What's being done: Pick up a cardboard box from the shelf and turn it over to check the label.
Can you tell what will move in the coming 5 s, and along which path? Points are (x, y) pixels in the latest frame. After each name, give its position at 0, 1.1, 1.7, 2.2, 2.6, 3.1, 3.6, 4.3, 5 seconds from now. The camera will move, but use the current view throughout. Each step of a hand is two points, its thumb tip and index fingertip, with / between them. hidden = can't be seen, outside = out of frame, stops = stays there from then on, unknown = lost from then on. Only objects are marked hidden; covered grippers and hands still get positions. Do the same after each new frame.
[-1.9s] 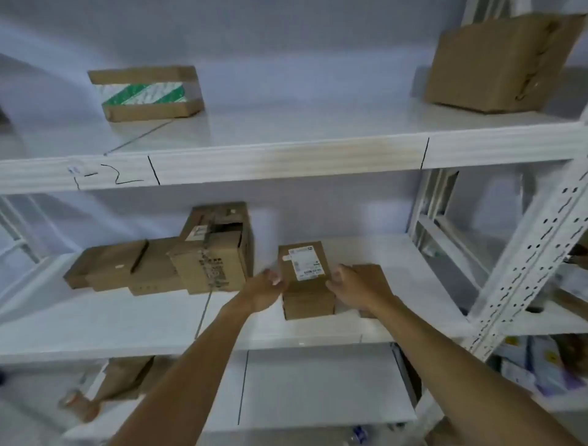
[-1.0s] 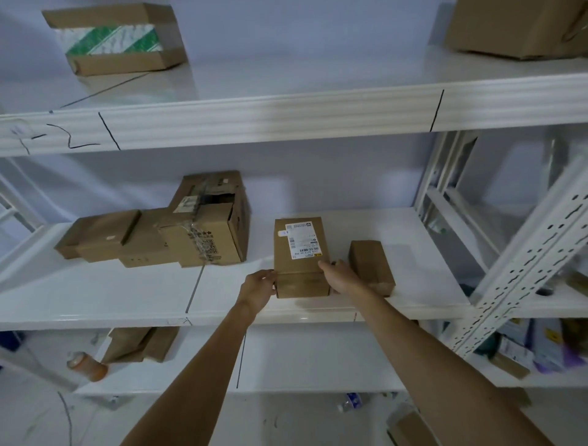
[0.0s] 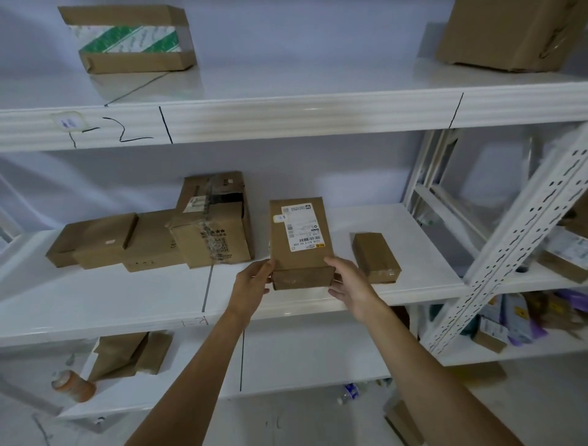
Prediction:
cardboard box with white label and handwritten numbers: (301, 242) (312, 220) (306, 248) (326, 241) (336, 270) (326, 251) (331, 227) (329, 223) (339, 230)
left hand: (271, 261)/(276, 265) (276, 254)/(279, 254) (264, 237)/(264, 243) (302, 255)/(293, 258) (289, 253)/(299, 265) (295, 256)/(302, 261) (303, 259)/(304, 251) (301, 254)/(299, 243) (343, 261)/(299, 245)
right hand: (324, 261)/(322, 261) (338, 262)/(342, 242) (357, 245)/(352, 248) (358, 258)/(355, 262) (385, 244)/(371, 254) (356, 246)/(344, 258) (355, 253)/(350, 237) (354, 251)/(347, 230) (367, 257)/(362, 254)

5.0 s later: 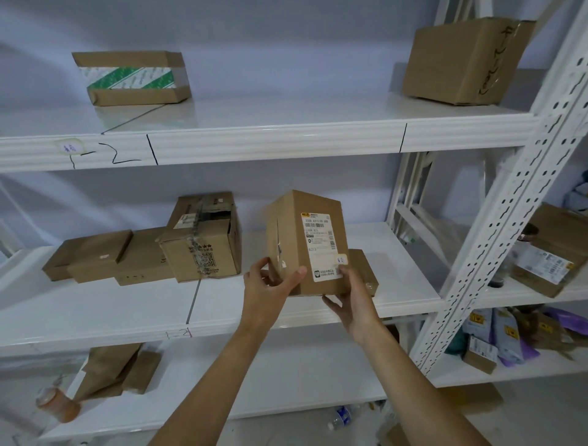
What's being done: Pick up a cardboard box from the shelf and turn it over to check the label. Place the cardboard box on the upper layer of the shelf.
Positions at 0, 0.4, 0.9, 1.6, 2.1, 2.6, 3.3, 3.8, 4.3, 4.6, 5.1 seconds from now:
cardboard box with white label and handwritten numbers: (308, 243) (318, 244) (297, 248) (305, 255) (311, 244) (312, 240) (302, 243) (264, 271) (173, 285) (90, 290) (75, 265)
left hand: (307, 269)/(273, 257) (305, 268)/(295, 257) (264, 281)/(278, 280) (267, 274)/(280, 270) (268, 272)/(277, 261) (263, 275)/(274, 265) (266, 281)/(267, 268) (240, 328)/(231, 308) (97, 367)/(98, 334) outside outside
right hand: (336, 268)/(331, 265) (340, 269)/(340, 265) (306, 286)/(328, 259) (326, 276)/(328, 272) (339, 280)/(342, 265) (345, 279)/(355, 260) (329, 284)/(337, 261) (301, 311)/(304, 281) (186, 354)/(208, 309) (71, 376)/(104, 326) (40, 345)/(57, 308)

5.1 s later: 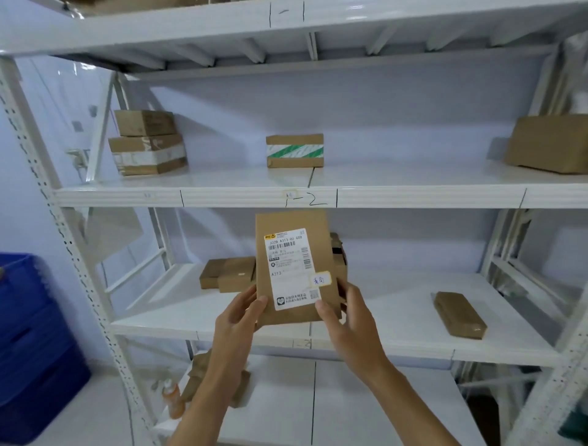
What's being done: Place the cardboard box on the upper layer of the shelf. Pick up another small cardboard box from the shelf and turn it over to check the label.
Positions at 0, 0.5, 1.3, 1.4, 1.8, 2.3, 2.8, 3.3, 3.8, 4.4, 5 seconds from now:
cardboard box with white label and handwritten numbers: (297, 266) (296, 244) (286, 139) (288, 146) (293, 162) stops
left hand: (262, 300)/(264, 285) (260, 271)/(260, 258) (238, 150)/(251, 151) (245, 144)/(259, 151) (270, 169)/(268, 165) (259, 165)/(245, 157) (280, 201)/(287, 200) (352, 250)/(358, 253) (433, 291)/(443, 298) (446, 316)/(453, 322) (454, 302)/(455, 307)
right hand: (317, 301)/(325, 282) (311, 281)/(322, 264) (287, 144)/(297, 146) (291, 136)/(298, 147) (298, 137)/(305, 154) (309, 147)/(323, 153) (326, 179)/(326, 196) (395, 254)/(399, 265) (498, 313)/(502, 319) (506, 327)/(509, 339) (491, 310)/(492, 314)

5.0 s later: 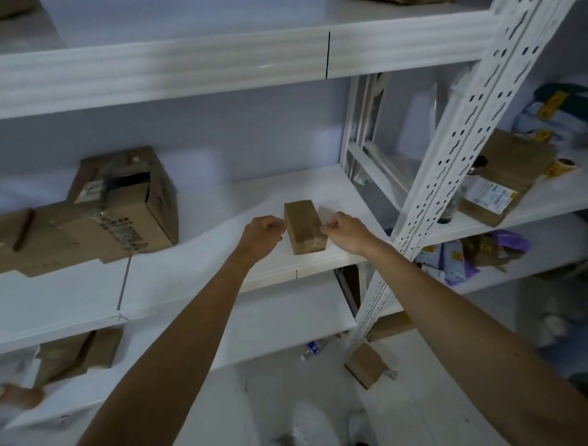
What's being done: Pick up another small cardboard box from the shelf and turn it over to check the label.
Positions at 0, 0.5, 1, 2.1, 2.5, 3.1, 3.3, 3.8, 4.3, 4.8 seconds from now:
small narrow cardboard box with shipping label: (305, 226) (307, 225) (307, 226) (292, 192) (299, 201) (299, 202) (297, 199) (289, 203) (302, 204) (290, 202)
left hand: (282, 226)/(286, 229) (293, 237)/(284, 237) (300, 238)/(301, 242) (285, 227)/(278, 214) (289, 237)/(285, 224) (283, 234)/(281, 222) (299, 222)/(285, 211) (281, 221)/(286, 222) (272, 226)/(276, 223) (286, 225)/(285, 221)
right hand: (321, 227)/(326, 227) (322, 229)/(325, 225) (324, 224)/(318, 225) (321, 214)/(315, 200) (311, 222)/(304, 214) (303, 222)/(313, 207) (296, 225)/(312, 201) (318, 212)/(304, 219) (318, 214)/(310, 217) (307, 223)/(307, 210)

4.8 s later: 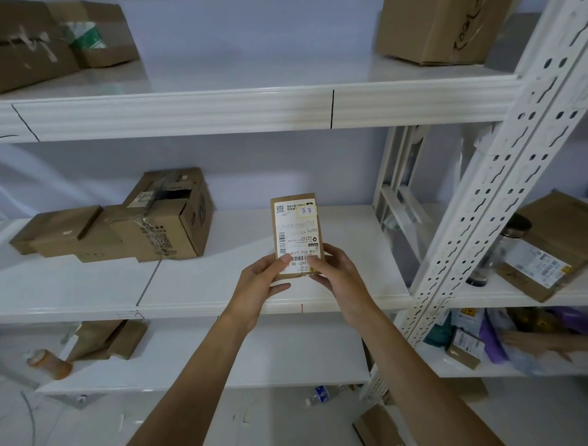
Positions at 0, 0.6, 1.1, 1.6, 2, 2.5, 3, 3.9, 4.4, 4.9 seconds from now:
small narrow cardboard box with shipping label: (297, 235) (297, 243) (300, 240) (311, 251) (312, 253) (290, 238) (297, 237) (290, 233) (298, 231) (296, 224)
left hand: (286, 257)/(289, 253) (270, 240)/(275, 243) (276, 256)/(279, 252) (269, 258)/(281, 260) (297, 278)/(300, 270) (282, 263)/(277, 252) (290, 267)/(274, 241) (271, 260)/(284, 254) (278, 260)/(280, 248) (269, 252)/(274, 240)
right hand: (307, 259)/(313, 246) (319, 256)/(320, 244) (330, 237)/(324, 238) (327, 243)/(322, 244) (319, 231)/(313, 234) (311, 257)/(308, 242) (314, 261)/(309, 244) (292, 266)/(313, 250) (315, 259)/(318, 247) (317, 253)/(321, 240)

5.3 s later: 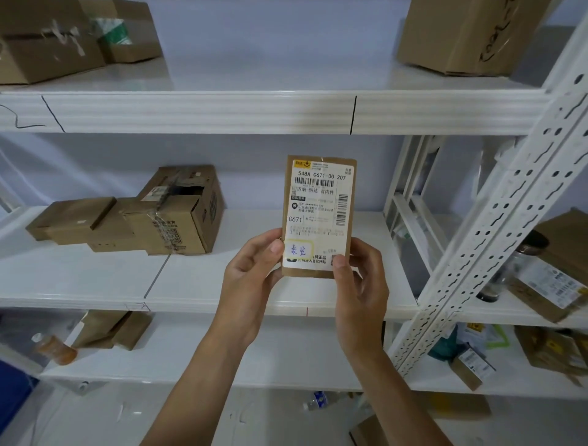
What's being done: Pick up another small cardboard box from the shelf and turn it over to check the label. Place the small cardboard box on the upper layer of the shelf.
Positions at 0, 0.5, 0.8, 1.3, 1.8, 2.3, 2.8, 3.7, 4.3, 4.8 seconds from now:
small narrow cardboard box with shipping label: (319, 216) (317, 217) (313, 219) (298, 226) (269, 239) (220, 241) (98, 230) outside outside outside
left hand: (283, 245)/(285, 235) (278, 249)/(285, 237) (275, 250)/(283, 239) (267, 251)/(274, 242) (244, 259)/(249, 247) (190, 265)/(194, 248) (55, 280)/(67, 243) outside outside outside
right hand: (341, 253)/(347, 238) (338, 254)/(345, 240) (334, 254)/(341, 240) (314, 255)/(321, 248) (281, 264)/(290, 248) (235, 268)/(245, 241) (126, 266)/(136, 228) outside outside outside

